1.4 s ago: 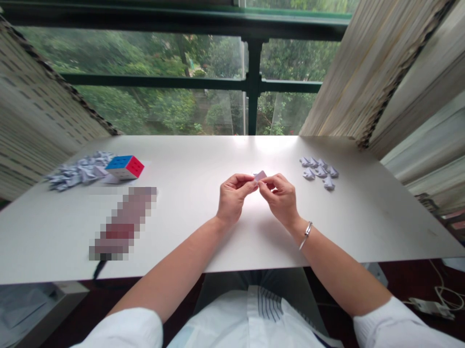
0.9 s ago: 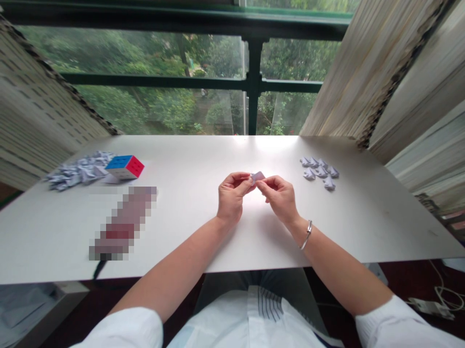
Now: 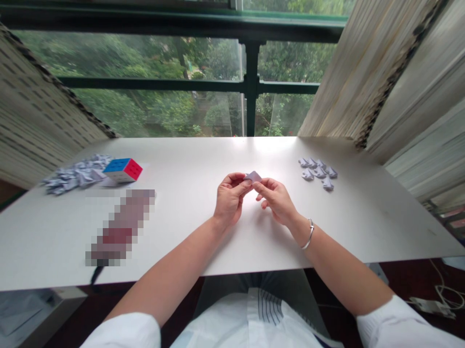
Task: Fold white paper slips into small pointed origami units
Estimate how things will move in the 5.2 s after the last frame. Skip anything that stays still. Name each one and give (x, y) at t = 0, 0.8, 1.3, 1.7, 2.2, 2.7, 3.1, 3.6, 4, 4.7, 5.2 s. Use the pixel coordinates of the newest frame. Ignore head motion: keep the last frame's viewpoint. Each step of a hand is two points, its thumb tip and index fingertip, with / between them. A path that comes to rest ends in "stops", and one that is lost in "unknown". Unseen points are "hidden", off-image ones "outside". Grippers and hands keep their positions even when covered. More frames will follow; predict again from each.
folded white paper piece: (253, 177) (254, 178) (253, 178) (253, 179) (254, 179) (256, 184) (257, 186) (252, 187) (252, 189) stops
left hand: (251, 182)/(243, 178) (254, 183)/(244, 177) (253, 182)/(240, 179) (251, 181)/(238, 180) (252, 180)/(243, 180) (258, 185)/(249, 181) (256, 184)/(252, 182) (252, 181)/(246, 179) (253, 181)/(245, 179) (252, 180)/(246, 177) (256, 184)/(250, 182)
right hand: (253, 184)/(256, 184) (256, 184)/(259, 186) (255, 185)/(258, 189) (255, 185)/(258, 189) (254, 183)/(257, 190) (260, 182)/(261, 184) (260, 183)/(260, 184) (257, 190)/(255, 191) (257, 192)/(254, 191) (256, 191)/(253, 190) (254, 191)/(256, 195)

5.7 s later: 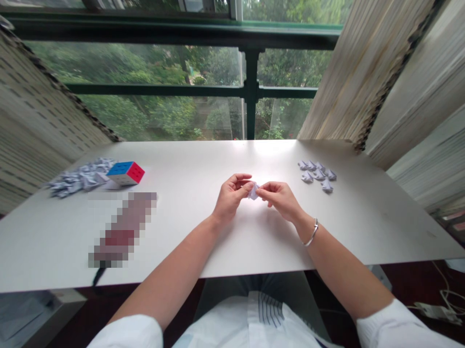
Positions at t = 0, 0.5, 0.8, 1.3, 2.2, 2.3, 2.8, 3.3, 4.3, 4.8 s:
folded white paper piece: (254, 190) (255, 189) (256, 190) (257, 190) (259, 188) (259, 189) (258, 195) (259, 196) stops
left hand: (255, 185)/(251, 179) (256, 187)/(251, 180) (257, 187)/(252, 181) (258, 188)/(254, 182) (262, 192)/(257, 182) (261, 191)/(256, 183) (260, 192)/(258, 189) (260, 192)/(259, 191) (260, 192)/(256, 192) (262, 192)/(257, 196)

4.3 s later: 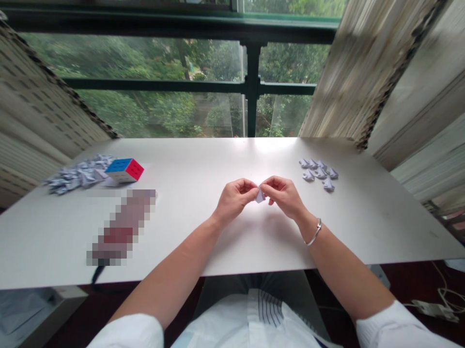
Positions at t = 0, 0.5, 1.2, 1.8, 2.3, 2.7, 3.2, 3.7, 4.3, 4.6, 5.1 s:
folded white paper piece: (260, 195) (260, 197) (257, 193) (257, 195) (251, 190) (251, 190) (251, 191) (251, 190) (257, 178) stops
left hand: (261, 190)/(257, 190) (263, 190)/(258, 194) (258, 185)/(256, 188) (258, 184)/(258, 189) (255, 180)/(252, 184) (253, 180)/(251, 183) (253, 180)/(251, 183) (254, 180)/(252, 184) (251, 181)/(251, 181) (250, 186)/(251, 180) (255, 181)/(254, 175)
right hand: (260, 187)/(261, 190) (259, 188)/(262, 193) (258, 187)/(260, 182) (257, 187)/(260, 181) (254, 190)/(257, 192) (254, 189)/(256, 192) (254, 191)/(255, 192) (254, 190)/(256, 193) (261, 182)/(260, 186) stops

